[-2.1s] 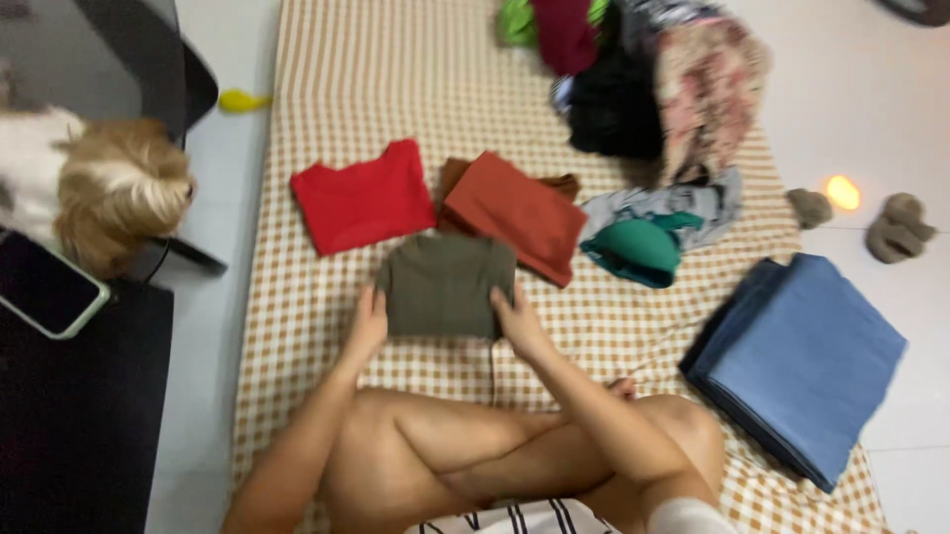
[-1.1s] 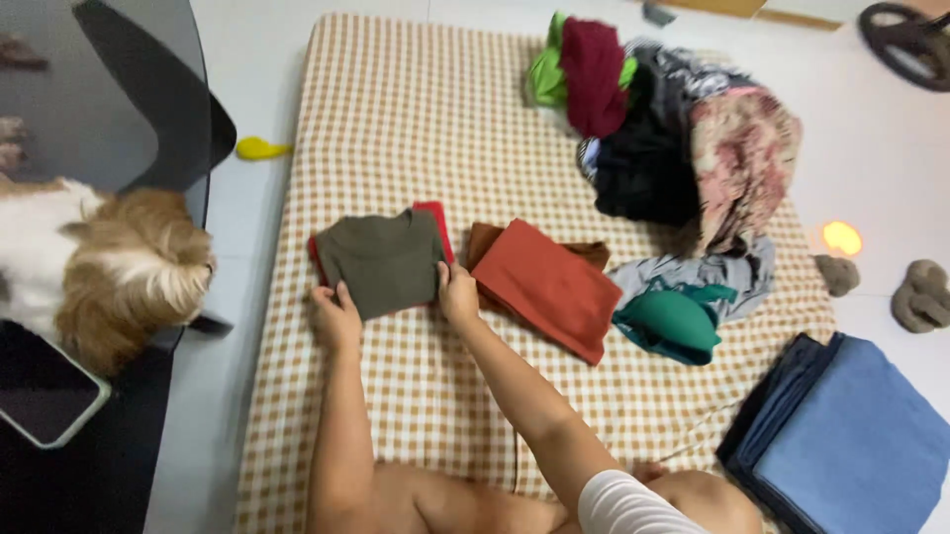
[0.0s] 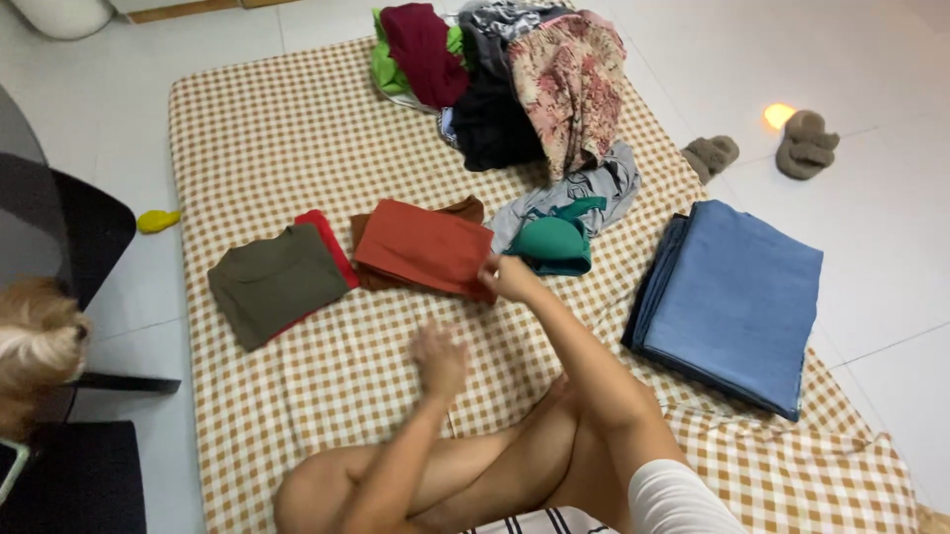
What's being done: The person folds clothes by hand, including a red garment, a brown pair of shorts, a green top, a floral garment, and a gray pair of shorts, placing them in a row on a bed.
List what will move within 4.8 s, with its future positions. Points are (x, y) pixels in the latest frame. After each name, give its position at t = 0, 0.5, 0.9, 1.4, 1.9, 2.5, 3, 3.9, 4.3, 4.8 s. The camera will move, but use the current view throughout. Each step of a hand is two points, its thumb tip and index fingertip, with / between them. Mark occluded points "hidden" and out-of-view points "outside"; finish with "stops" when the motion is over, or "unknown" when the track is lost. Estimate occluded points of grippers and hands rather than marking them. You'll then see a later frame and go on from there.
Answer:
pink floral shorts: (570, 86) (572, 89) (571, 114) (520, 438) outside outside (438, 419) outside outside outside
left hand: (461, 344)/(442, 326) (491, 344)/(482, 329) (493, 343)/(483, 329) (509, 337)/(522, 326) (451, 498)/(486, 453) outside (246, 440)/(221, 447) outside outside outside/(351, 532)
right hand: (483, 275)/(483, 271) (551, 163)/(575, 135) (601, 137)/(595, 117) (523, 479)/(497, 488) (500, 469)/(494, 427) (657, 479)/(663, 435) (631, 323)/(637, 316) outside (556, 531)/outside outside

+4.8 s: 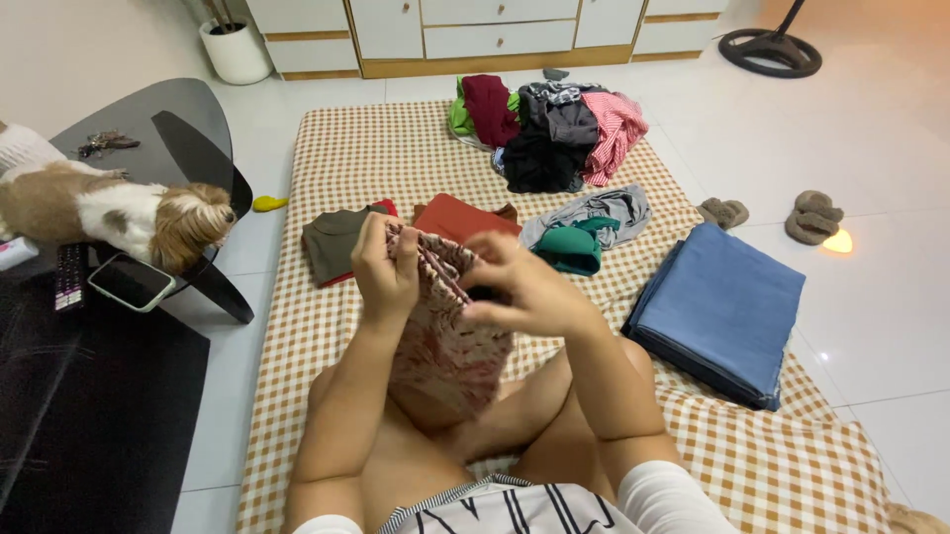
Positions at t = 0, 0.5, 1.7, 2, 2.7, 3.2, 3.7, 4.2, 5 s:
pink floral shorts: (448, 323) (422, 329) (387, 458) (394, 438) (381, 428) (377, 436) (370, 419) (373, 431) (381, 451)
left hand: (411, 230)/(404, 237) (354, 245)/(338, 246) (341, 399)/(312, 374) (341, 380)/(317, 363) (297, 382)/(276, 370) (289, 383)/(268, 380) (271, 363)/(269, 371) (317, 429)/(292, 450) (313, 497)/(322, 518)
right hand: (468, 321)/(469, 292) (475, 296)/(475, 260) (393, 382)/(382, 355) (388, 372)/(388, 350) (406, 344)/(407, 347) (412, 352)/(408, 356) (417, 313)/(434, 312) (425, 361)/(425, 374) (441, 406)/(441, 405)

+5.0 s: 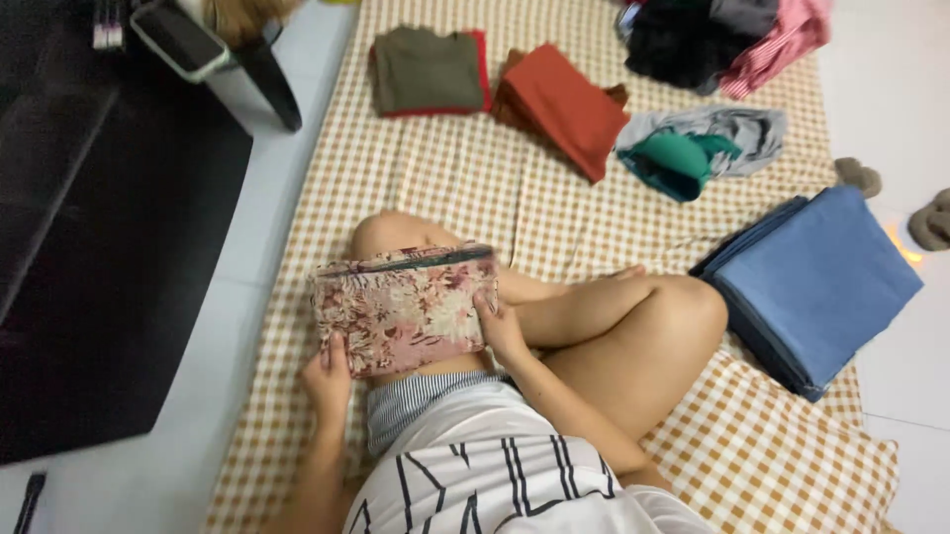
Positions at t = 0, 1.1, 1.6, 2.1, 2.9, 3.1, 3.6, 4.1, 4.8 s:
pink floral shorts: (407, 311) (483, 243) (540, 176) (534, 172) (541, 155) (539, 167) (541, 202) stops
folded rust and brown shorts: (561, 108) (561, 108) (561, 108) (559, 91) (560, 31) (559, 88) (539, 195) (547, 192) (542, 183)
left hand: (337, 332)/(340, 351) (395, 271)/(387, 251) (491, 199)/(485, 198) (483, 201)/(472, 204) (472, 138)/(475, 146) (459, 133)/(486, 146) (498, 180)/(478, 166) (528, 152)/(490, 146) (498, 162)/(480, 166)
right hand: (477, 290)/(476, 288) (532, 251)/(533, 237) (608, 188)/(631, 186) (587, 104)/(592, 109) (602, 48)/(603, 39) (605, 113)/(602, 101) (563, 200)/(572, 196) (577, 193)/(603, 190) (590, 171)/(603, 157)

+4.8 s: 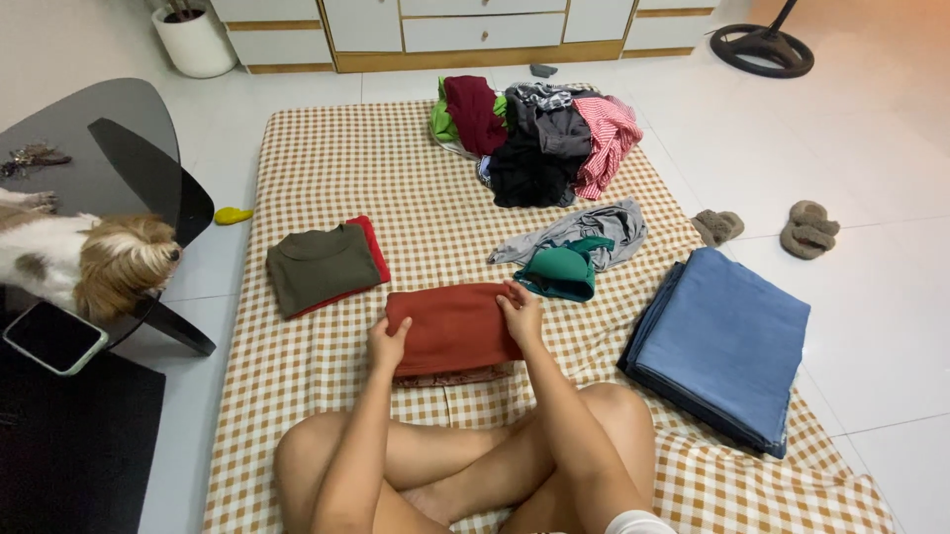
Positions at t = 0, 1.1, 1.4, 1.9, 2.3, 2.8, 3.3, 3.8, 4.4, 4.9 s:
pink floral shorts: (453, 377) (453, 377) (453, 377) (451, 374) (456, 372) (449, 288) (446, 262) (445, 272) stops
folded rust and brown shorts: (454, 328) (452, 326) (453, 325) (452, 325) (455, 325) (448, 253) (446, 232) stops
left hand: (410, 317)/(396, 324) (443, 319)/(423, 294) (436, 319)/(398, 297) (431, 321)/(391, 335) (424, 323)/(405, 358) (415, 252)/(399, 256) (408, 226)/(391, 250) (438, 223)/(426, 203) (492, 273)/(496, 268) outside
right hand: (497, 297)/(504, 281) (462, 318)/(483, 296) (472, 313)/(507, 301) (476, 310)/(520, 319) (479, 313)/(498, 327) (482, 246)/(489, 247) (475, 221)/(495, 222) (448, 227)/(457, 209) (461, 308)/(464, 290) (472, 353)/(482, 325)

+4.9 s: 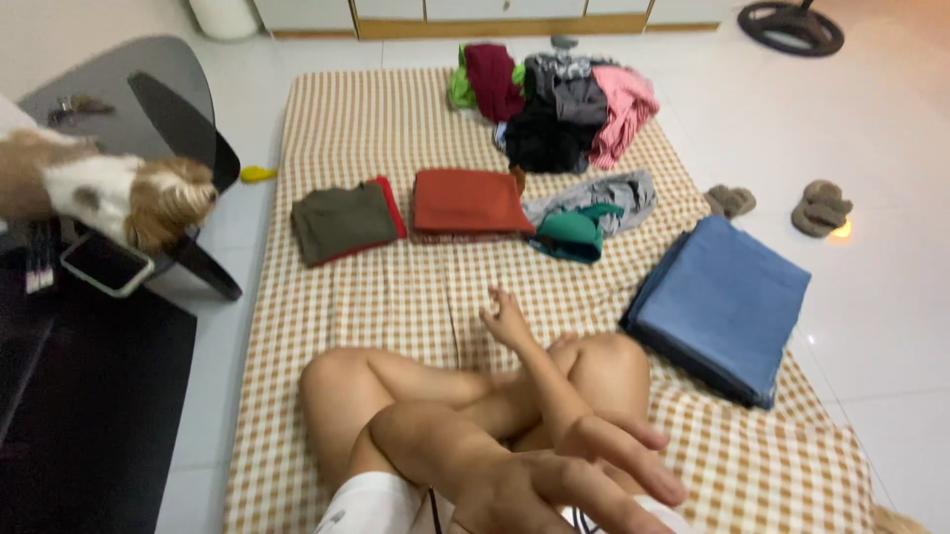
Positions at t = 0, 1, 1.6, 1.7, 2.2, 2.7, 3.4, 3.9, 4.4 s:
dark gray shorts: (577, 98) (577, 98) (577, 98) (577, 98) (577, 98) (578, 96) (555, 250) (525, 351) (547, 314)
left hand: outside outside (513, 396)/(528, 394) (512, 302)/(507, 313) (493, 282)/(487, 281) (487, 276)/(482, 275) (544, 206)/(526, 174) (536, 281)/(518, 244) (445, 317)/(433, 300)
right hand: (481, 309)/(491, 286) (480, 328)/(487, 304) (472, 289)/(477, 269) (479, 266)/(482, 253) (559, 159)/(559, 154) (571, 123)/(571, 119) (555, 175)/(554, 162) (550, 254)/(546, 215) (685, 217)/(687, 219)

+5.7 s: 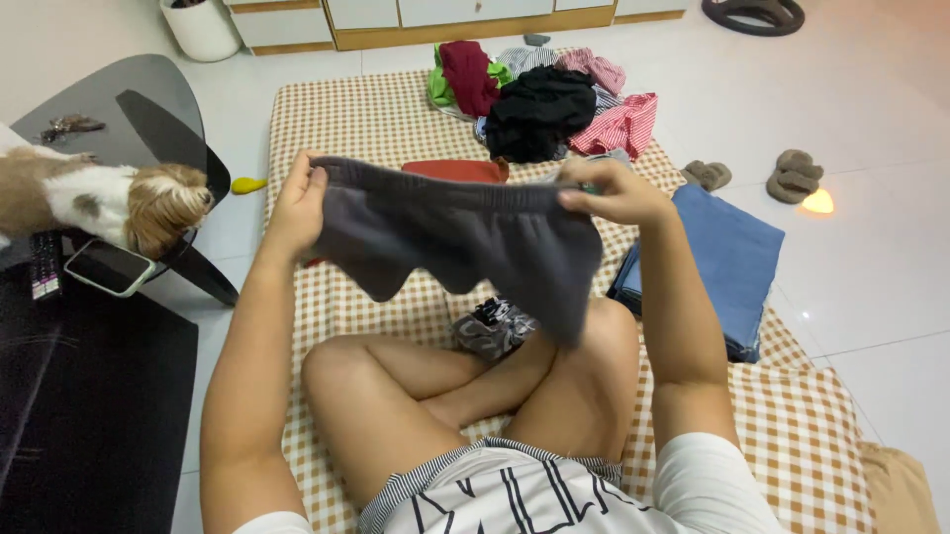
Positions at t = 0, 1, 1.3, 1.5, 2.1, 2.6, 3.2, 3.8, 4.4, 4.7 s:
dark gray shorts: (460, 237) (479, 339) (474, 335) (460, 341) (388, 343) (354, 286) (373, 406) (379, 408) (379, 415) (369, 413)
left hand: (324, 168)/(333, 168) (327, 308)/(344, 280) (451, 221)/(471, 213) (417, 210)/(451, 215) (375, 308)/(355, 295) (310, 255)/(259, 227) (365, 491)/(363, 469) (346, 383)/(317, 364) (312, 360)/(300, 357) (302, 385)/(280, 397)
right hand: (562, 202)/(562, 201) (607, 236)/(610, 217) (476, 212)/(468, 212) (457, 220)/(455, 198) (439, 406)/(456, 370) (400, 254)/(405, 232) (415, 420)/(396, 408) (369, 368)/(358, 338) (416, 329)/(417, 319) (428, 328)/(442, 317)

